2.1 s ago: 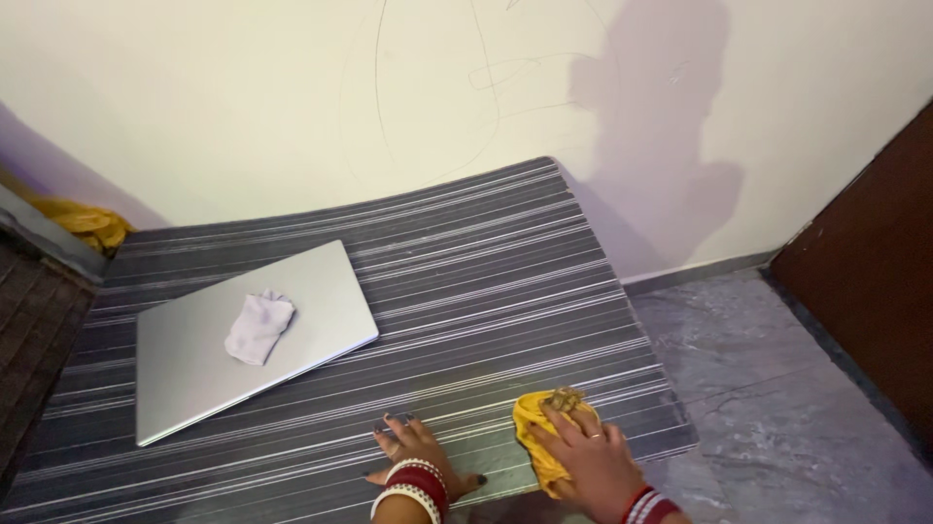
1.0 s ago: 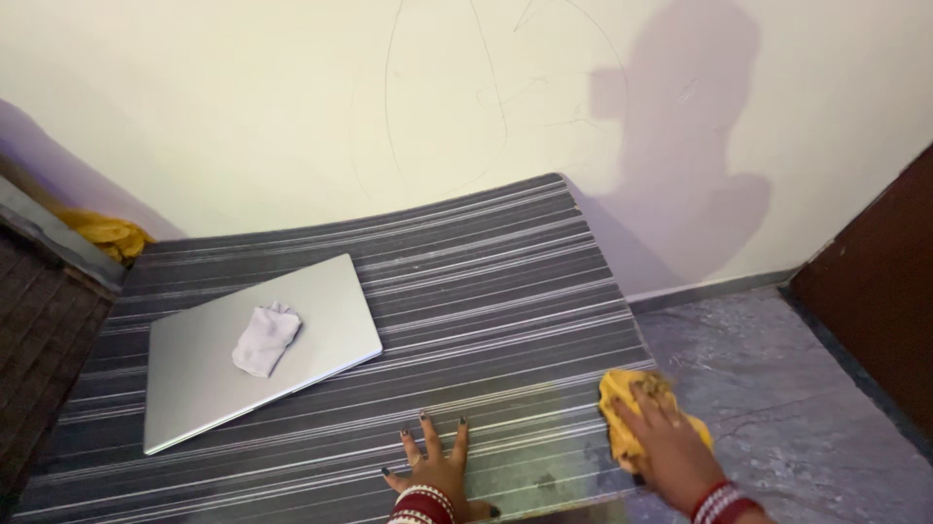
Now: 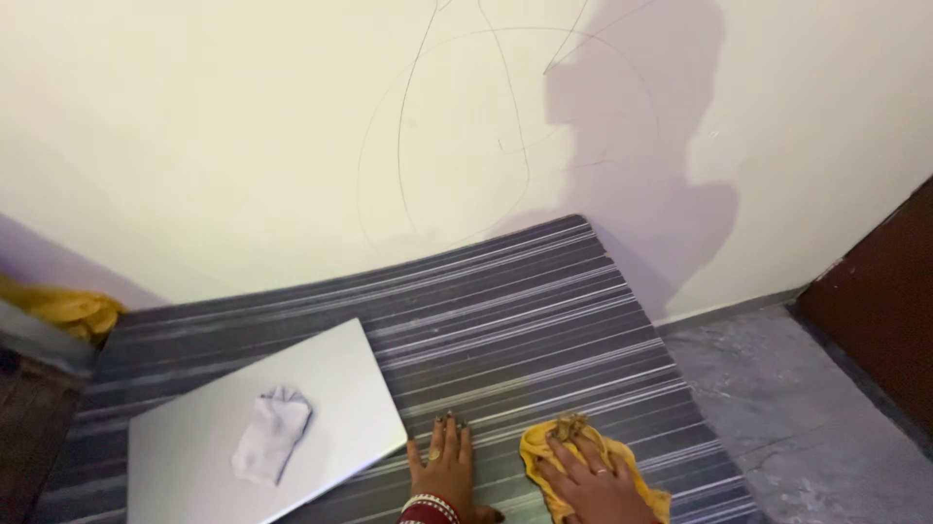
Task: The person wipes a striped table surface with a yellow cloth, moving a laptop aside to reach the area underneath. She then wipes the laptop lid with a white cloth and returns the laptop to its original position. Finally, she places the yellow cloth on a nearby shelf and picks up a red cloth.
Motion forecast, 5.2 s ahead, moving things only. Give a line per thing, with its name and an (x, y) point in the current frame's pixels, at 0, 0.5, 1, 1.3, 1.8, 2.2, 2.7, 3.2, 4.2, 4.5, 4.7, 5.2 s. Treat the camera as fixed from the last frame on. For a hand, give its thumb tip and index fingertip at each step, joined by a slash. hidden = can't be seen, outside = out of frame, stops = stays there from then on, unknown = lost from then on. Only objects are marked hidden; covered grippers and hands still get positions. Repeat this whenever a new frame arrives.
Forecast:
yellow wiping cloth: (582, 469) (633, 427) (626, 349) (517, 375) (473, 301) (553, 247) (590, 242) (625, 308) (631, 329) (645, 356) (636, 343) (612, 434)
left hand: (501, 521)/(462, 425) (486, 493)/(445, 405) (449, 445)/(446, 398) (446, 422)/(441, 392) (448, 391)/(444, 344) (436, 386)/(444, 342) (465, 399)/(443, 335) (472, 407)/(443, 335) (480, 417)/(439, 345) (493, 439)/(452, 360) (508, 464)/(464, 379) (512, 478)/(471, 391)
right hand: (566, 517)/(536, 456) (604, 460)/(596, 402) (606, 383)/(605, 324) (500, 409)/(486, 367) (464, 329)/(445, 293) (542, 268)/(540, 233) (585, 264)/(588, 230) (620, 335)/(621, 289) (629, 361)/(621, 310) (640, 389)/(639, 335) (618, 366)/(627, 317) (610, 476)/(586, 407)

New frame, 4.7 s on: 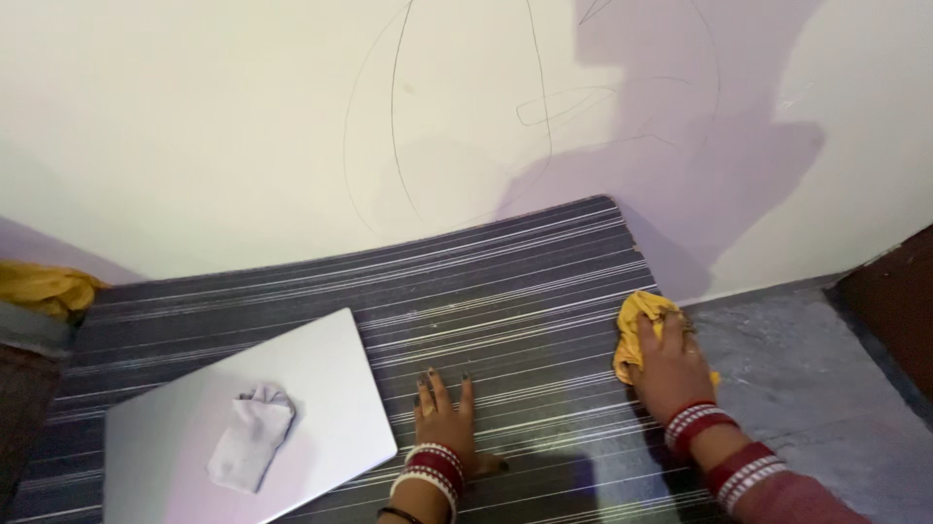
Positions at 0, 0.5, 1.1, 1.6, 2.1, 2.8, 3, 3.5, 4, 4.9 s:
yellow wiping cloth: (653, 341) (621, 439) (569, 465) (634, 390) (657, 411) (694, 417) (676, 467) (704, 455) (599, 461) (668, 376)
left hand: (506, 466)/(462, 371) (510, 481)/(470, 384) (510, 486)/(473, 388) (512, 489)/(472, 390) (516, 494)/(477, 396) (522, 495)/(481, 398) (522, 497)/(478, 400) (526, 498)/(476, 400) (523, 506)/(472, 406) (566, 452)/(521, 366)
right hand: (631, 365)/(645, 312) (615, 484)/(593, 409) (565, 498)/(537, 454) (601, 429)/(603, 365) (638, 453)/(624, 384) (668, 459)/(675, 395) (641, 512)/(643, 444) (683, 504)/(674, 425) (595, 502)/(577, 444) (660, 416)/(661, 353)

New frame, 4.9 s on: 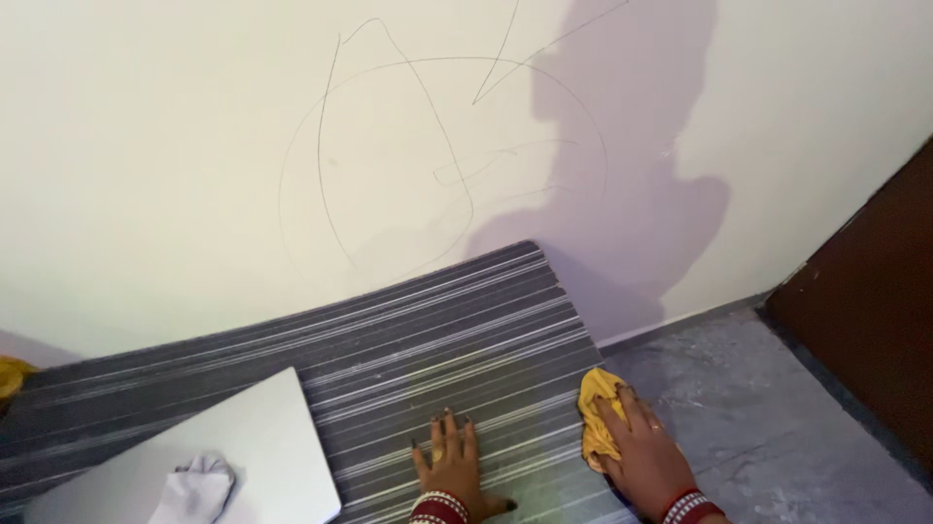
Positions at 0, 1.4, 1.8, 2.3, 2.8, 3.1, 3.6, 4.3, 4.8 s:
yellow wiping cloth: (605, 416) (557, 312) (554, 307) (533, 285) (562, 430) (572, 379) (584, 452) (604, 486) outside
left hand: (514, 508)/(466, 421) (511, 433)/(489, 352) (514, 435)/(490, 354) (508, 432)/(490, 351) (529, 451)/(491, 374) (540, 514)/(491, 421) outside/(477, 458) outside outside
right hand: (602, 458)/(596, 394) (552, 324)/(557, 287) (550, 329)/(551, 286) (524, 314)/(511, 271) (559, 449)/(531, 414) (555, 420)/(545, 360) (579, 505)/(547, 438) outside/(565, 465) outside

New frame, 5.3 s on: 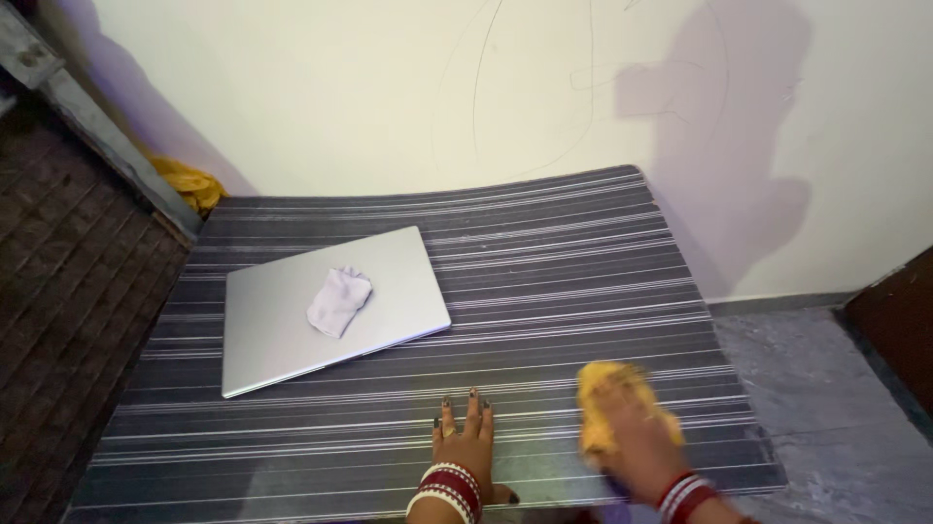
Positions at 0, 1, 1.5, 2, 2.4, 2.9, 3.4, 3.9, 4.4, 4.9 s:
yellow wiping cloth: (624, 413) (593, 478) (701, 468) (585, 476) (684, 471) (665, 462) (612, 459) (493, 491) (531, 489) (499, 483)
left hand: (516, 502)/(486, 403) (514, 510)/(493, 406) (516, 509)/(492, 405) (515, 507)/(490, 406) (520, 510)/(491, 405) (544, 462)/(482, 424) (602, 485)/(563, 433) (524, 484)/(459, 473) (568, 479)/(497, 489) (523, 468)/(452, 503)
right hand: (596, 451)/(595, 386) (586, 509)/(550, 468) (718, 519)/(663, 461) outside/(543, 468) (686, 517)/(643, 464) (651, 489)/(633, 461) (613, 493)/(574, 418) (652, 491)/(589, 420) (657, 501)/(568, 417) (648, 497)/(558, 414)

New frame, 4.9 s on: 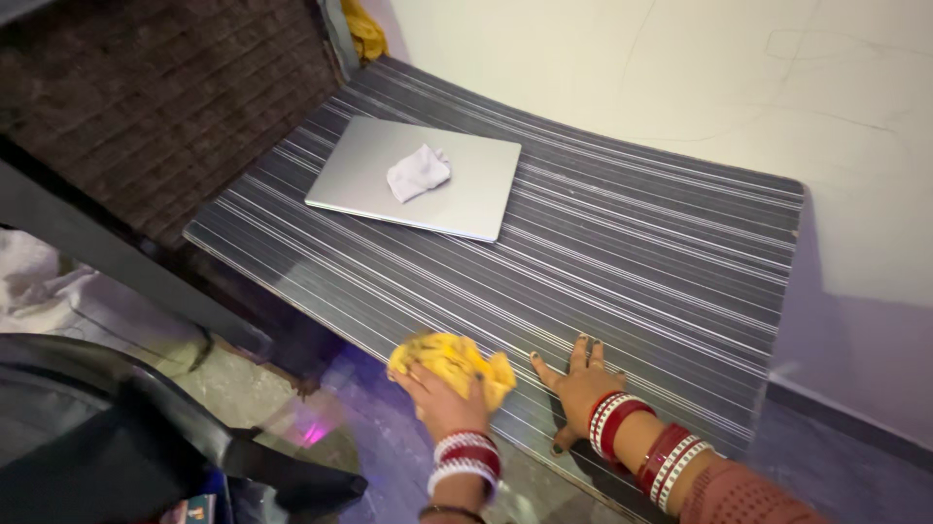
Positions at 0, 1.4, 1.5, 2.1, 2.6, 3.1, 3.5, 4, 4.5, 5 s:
yellow wiping cloth: (450, 373) (358, 314) (337, 302) (319, 294) (250, 259) (243, 250) (224, 241) (234, 244) (303, 283) (334, 293)
left hand: (476, 376)/(407, 361) (377, 318)/(314, 308) (357, 306)/(294, 297) (344, 302)/(285, 281) (270, 263)/(211, 247) (269, 257)/(220, 234) (242, 243)/(185, 239) (253, 245)/(197, 238) (324, 296)/(286, 262) (348, 310)/(321, 265)
right hand: (559, 458)/(530, 352) (480, 387)/(448, 307) (462, 379)/(435, 306) (411, 343)/(392, 274) (408, 340)/(390, 266) (405, 335)/(389, 265) (408, 335)/(389, 264) (411, 333)/(389, 261) (417, 335)/(396, 264) (430, 365)/(432, 293)

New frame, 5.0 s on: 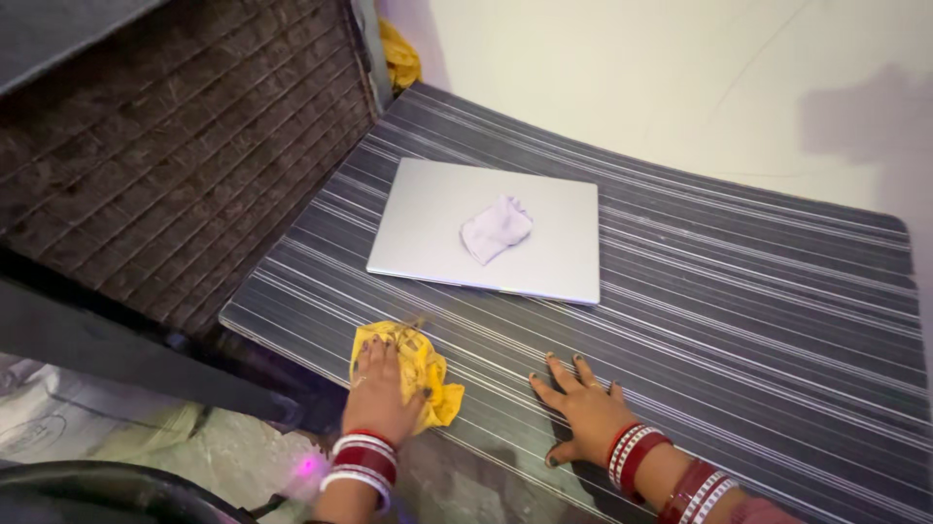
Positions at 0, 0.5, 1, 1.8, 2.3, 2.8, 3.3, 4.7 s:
yellow wiping cloth: (404, 376) (413, 375) (601, 459) (539, 416) (666, 475) (608, 435) outside (684, 490)
left hand: (422, 394)/(385, 344) (438, 382)/(396, 338) (625, 497)/(603, 413) (567, 434)/(520, 376) (686, 509)/(651, 425) (636, 455)/(588, 396) outside/(708, 486) (716, 519)/(657, 449)
right hand: (550, 472)/(530, 377) (597, 484)/(569, 397) (658, 500)/(632, 414) outside/(786, 497) outside outside outside outside/(840, 520)

